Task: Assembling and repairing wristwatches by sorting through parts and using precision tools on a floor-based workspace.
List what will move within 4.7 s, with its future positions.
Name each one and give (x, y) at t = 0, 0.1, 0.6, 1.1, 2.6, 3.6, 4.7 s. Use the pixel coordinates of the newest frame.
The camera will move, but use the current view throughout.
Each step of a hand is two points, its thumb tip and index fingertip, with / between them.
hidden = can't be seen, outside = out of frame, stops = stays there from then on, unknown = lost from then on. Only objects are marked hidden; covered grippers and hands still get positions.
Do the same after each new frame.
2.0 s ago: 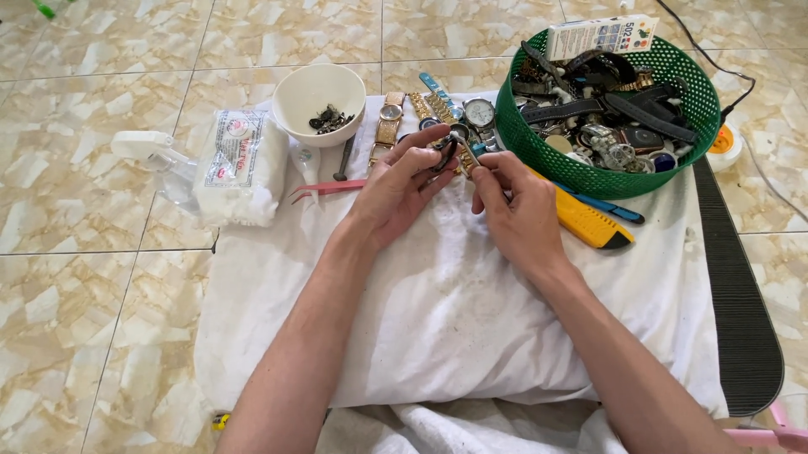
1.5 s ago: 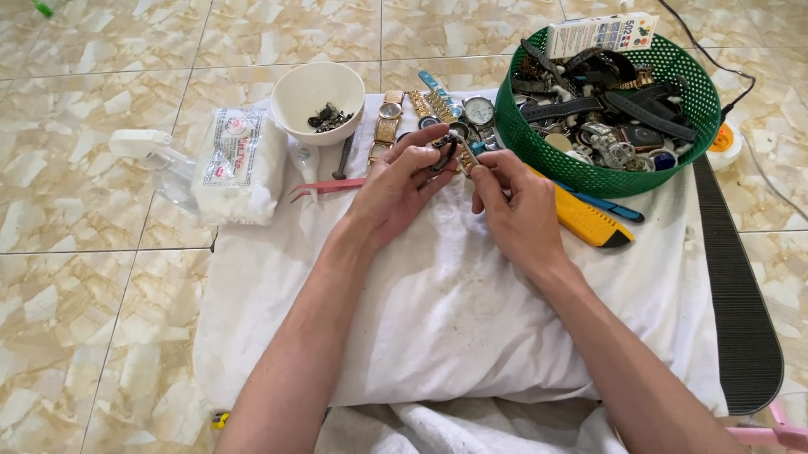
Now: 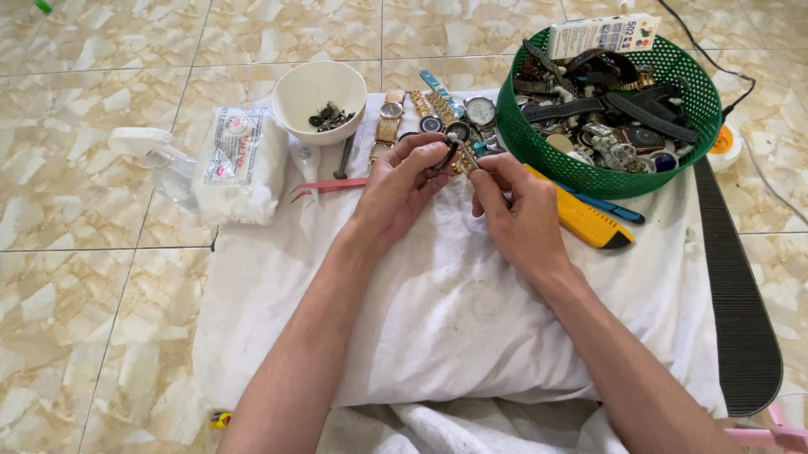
left hand: (441, 148)/(440, 134) (440, 147)/(440, 134) (442, 148)/(441, 134) (428, 138)/(431, 132) (444, 160)/(443, 127) (443, 158)/(444, 124) (439, 156)/(443, 117)

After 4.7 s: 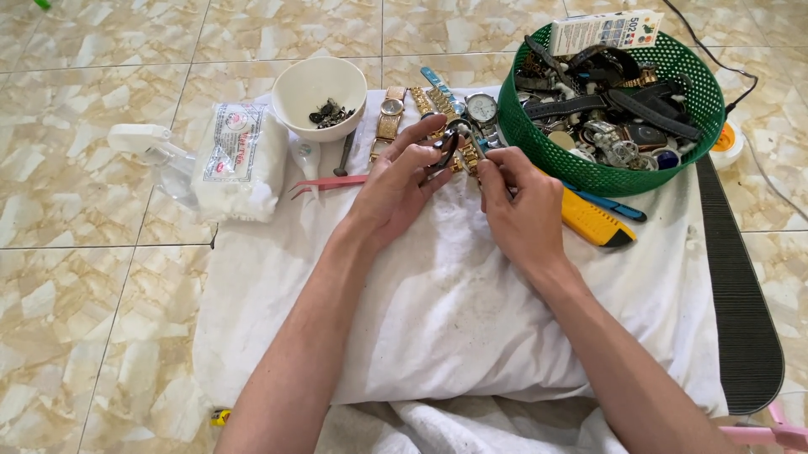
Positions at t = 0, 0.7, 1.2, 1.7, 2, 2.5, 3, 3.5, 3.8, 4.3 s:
metal tweezers with cotton tip: (480, 153) (478, 155) (479, 157) (479, 158) (469, 164) (464, 175) (466, 170) (459, 182) (461, 176) (457, 182)
right hand: (489, 163)/(478, 168) (485, 166)/(473, 173) (487, 166)/(475, 171) (485, 167)/(474, 171) (478, 173)/(465, 174) (472, 182)/(462, 183) (477, 177)/(466, 174) (466, 187)/(455, 187) (468, 180)/(461, 180) (468, 188)/(457, 191)

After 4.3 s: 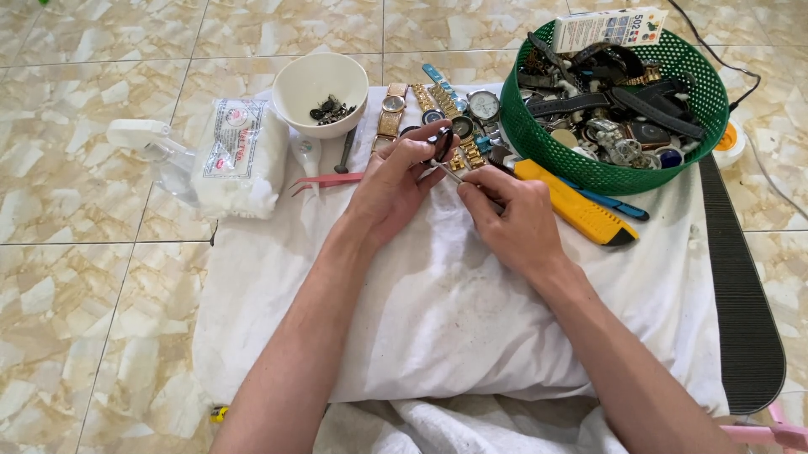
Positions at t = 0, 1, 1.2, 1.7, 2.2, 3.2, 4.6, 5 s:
left hand: (432, 149)/(442, 119) (437, 154)/(448, 114) (435, 146)/(441, 115) (436, 137)/(438, 119) (441, 128)/(432, 141) (445, 143)/(438, 113) (451, 145)/(444, 109) (447, 141)/(446, 119)
right hand: (469, 186)/(458, 188) (472, 189)/(460, 191) (471, 180)/(464, 183) (471, 173)/(467, 171) (470, 176)/(466, 176) (474, 183)/(468, 177) (473, 184)/(468, 174) (475, 177)/(470, 171)

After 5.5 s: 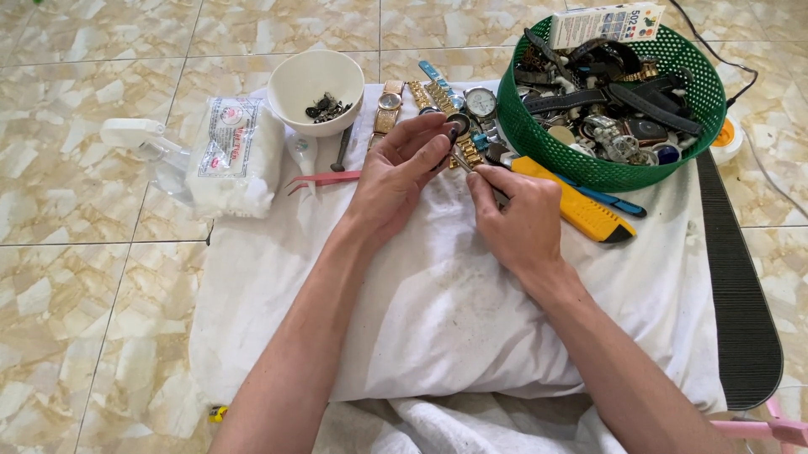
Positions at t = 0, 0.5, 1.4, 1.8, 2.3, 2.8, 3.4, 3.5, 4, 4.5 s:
right hand: (474, 174)/(471, 165) (470, 175)/(465, 166) (469, 184)/(463, 176) (475, 179)/(468, 172) (474, 180)/(467, 174) (471, 185)/(462, 178) (467, 179)/(464, 174) (466, 183)/(463, 176) (475, 169)/(467, 162) (471, 189)/(464, 180)

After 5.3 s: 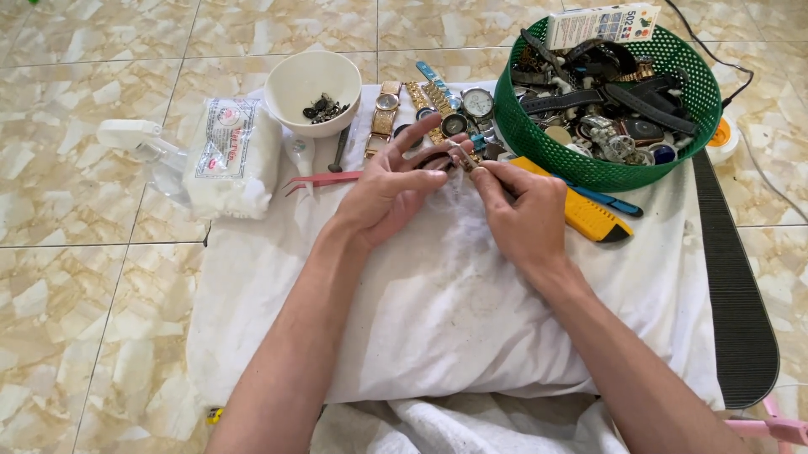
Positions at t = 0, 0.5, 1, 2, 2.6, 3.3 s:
black watch case: (436, 163) (431, 155) (440, 145) (436, 138) (444, 138) (443, 137)
metal tweezers with cotton tip: (472, 161) (477, 157) (474, 161) (479, 166) (465, 174) (464, 175)
left hand: (442, 182)/(439, 116) (455, 165)/(439, 130) (441, 161)/(440, 115) (431, 143)/(432, 104) (444, 147)/(445, 109) (443, 151)/(441, 108)

